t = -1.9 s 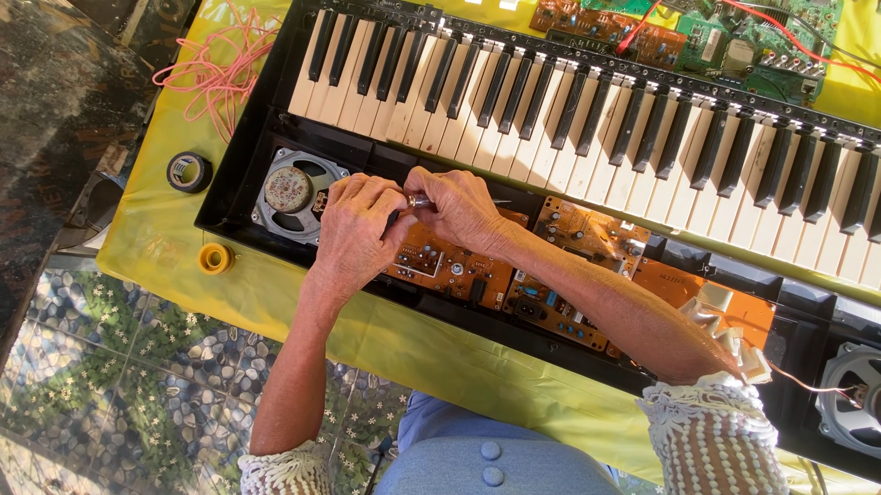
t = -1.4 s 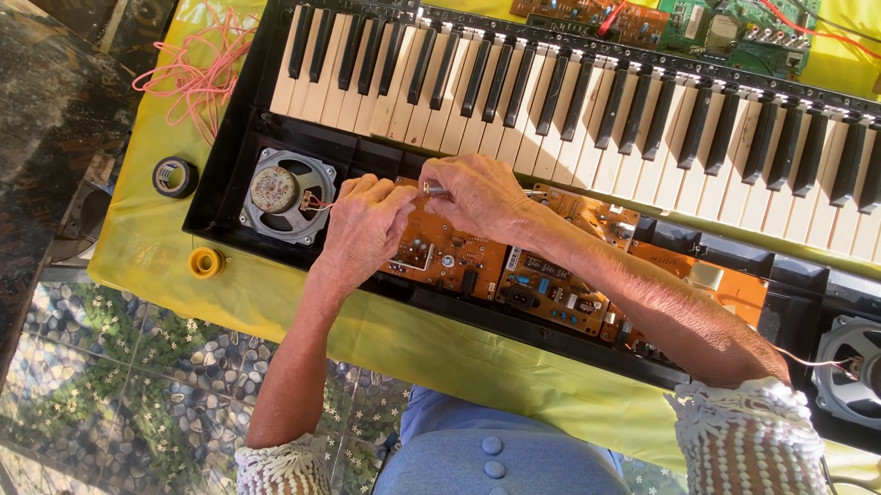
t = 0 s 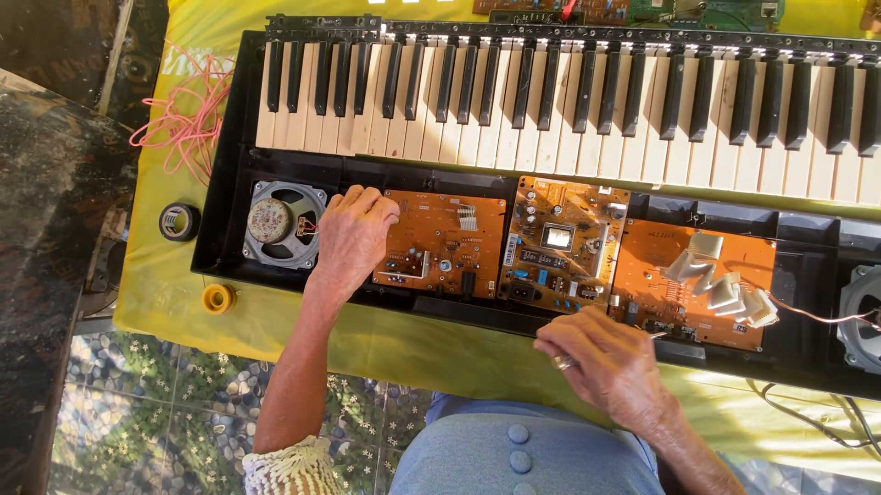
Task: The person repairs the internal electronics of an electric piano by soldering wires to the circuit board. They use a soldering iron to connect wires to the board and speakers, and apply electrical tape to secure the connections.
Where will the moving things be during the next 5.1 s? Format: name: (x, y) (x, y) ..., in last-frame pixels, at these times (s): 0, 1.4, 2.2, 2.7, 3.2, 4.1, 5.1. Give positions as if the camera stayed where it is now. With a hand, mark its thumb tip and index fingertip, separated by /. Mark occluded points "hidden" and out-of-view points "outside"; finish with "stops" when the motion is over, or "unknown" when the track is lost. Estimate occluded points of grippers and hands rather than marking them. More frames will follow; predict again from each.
slim metal screwdriver: (599, 351) (740, 301) (736, 299) (733, 297) (720, 287) (719, 287) (699, 278)
left hand: (389, 214)/(390, 216) (378, 216)/(382, 224) (387, 235)/(387, 215) (387, 213)/(387, 221) (383, 209)/(384, 218) (381, 219)/(391, 216) (383, 203)/(385, 217)
right hand: (536, 345)/(542, 337) (709, 269)/(720, 274) (704, 265)/(715, 273) (699, 265)/(712, 270) (693, 261)/(702, 268) (692, 256)/(699, 266) (678, 255)/(686, 263)

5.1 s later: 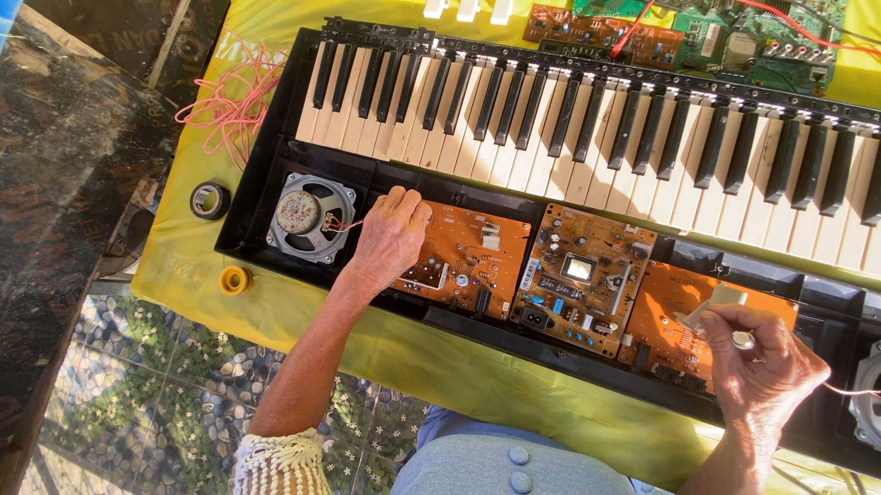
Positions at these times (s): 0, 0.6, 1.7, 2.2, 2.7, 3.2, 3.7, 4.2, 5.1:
slim metal screwdriver: (730, 333) (729, 333) (731, 336) (727, 334) (730, 336) (749, 347) outside outside outside
left hand: (417, 211)/(416, 224) (422, 229)/(425, 218) (416, 225)/(424, 220) (419, 216)/(417, 226) (408, 218)/(418, 228) (440, 282)/(466, 228) (624, 309)/(644, 289) (709, 318)/(709, 299) (703, 321)/(727, 310)
right hand: (710, 307)/(717, 315) (709, 307)/(716, 318) (711, 308)/(719, 319) (708, 307)/(715, 318) (709, 307)/(717, 318) (715, 331)/(735, 330) outside/(873, 320) outside (880, 308)/outside

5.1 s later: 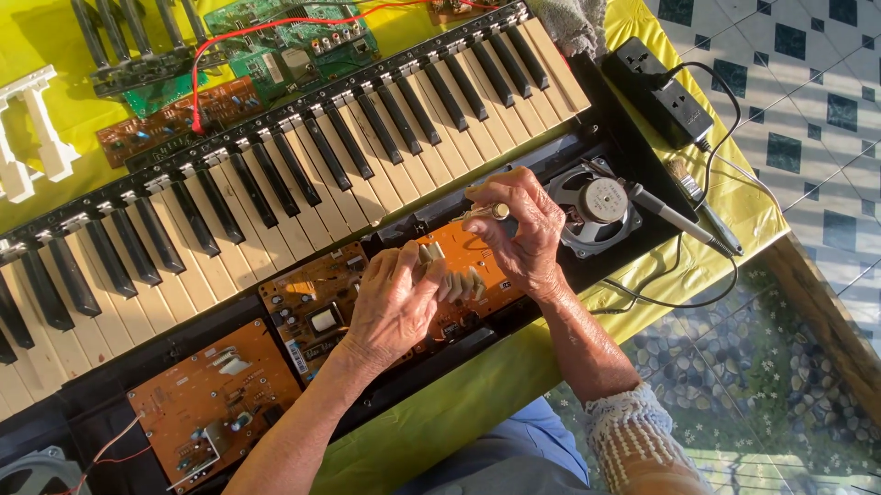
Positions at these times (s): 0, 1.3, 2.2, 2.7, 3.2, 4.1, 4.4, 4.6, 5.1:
slim metal screwdriver: (489, 212) (472, 239) (411, 262) (405, 264) (365, 248) (356, 270) (372, 258) (387, 250) (380, 255)
left hand: (438, 278)/(440, 260) (444, 280)/(428, 255) (356, 275)/(346, 269) (354, 274)/(354, 271) (358, 276)/(344, 279) (349, 268)/(355, 277) (352, 263)/(356, 270) (343, 263)/(343, 279) (342, 264)/(345, 286)
right hand: (461, 222)/(472, 197) (450, 241)/(459, 232) (378, 275)/(384, 261) (378, 279)/(383, 267) (327, 275)/(347, 261) (321, 280)/(325, 266) (342, 275)/(340, 264) (343, 270)/(346, 253) (346, 272)/(344, 260)

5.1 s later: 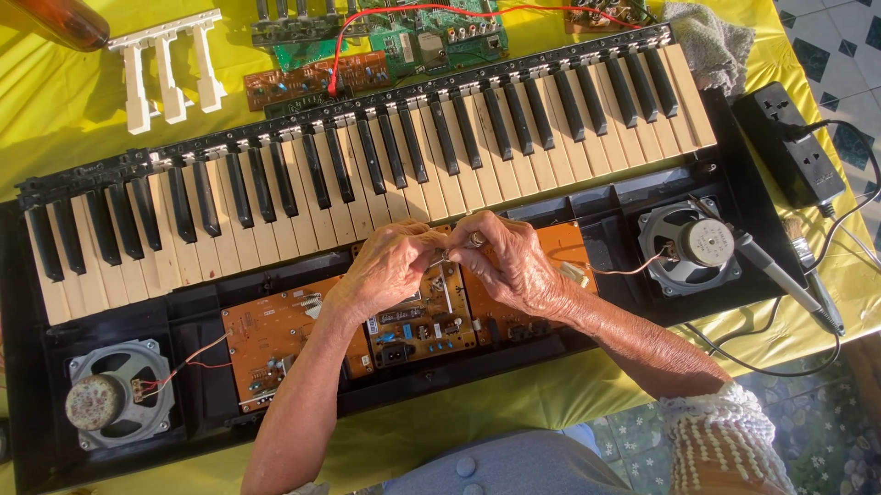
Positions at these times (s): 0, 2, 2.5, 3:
slim metal screwdriver: (465, 245) (790, 245) (633, 290) (621, 279)
yellow spool of solder wire: hidden hidden (328, 314) (310, 324)
right hand: (453, 252)/(454, 240) (829, 226)/(842, 229) (670, 299)/(682, 306) (768, 272)/(785, 253)

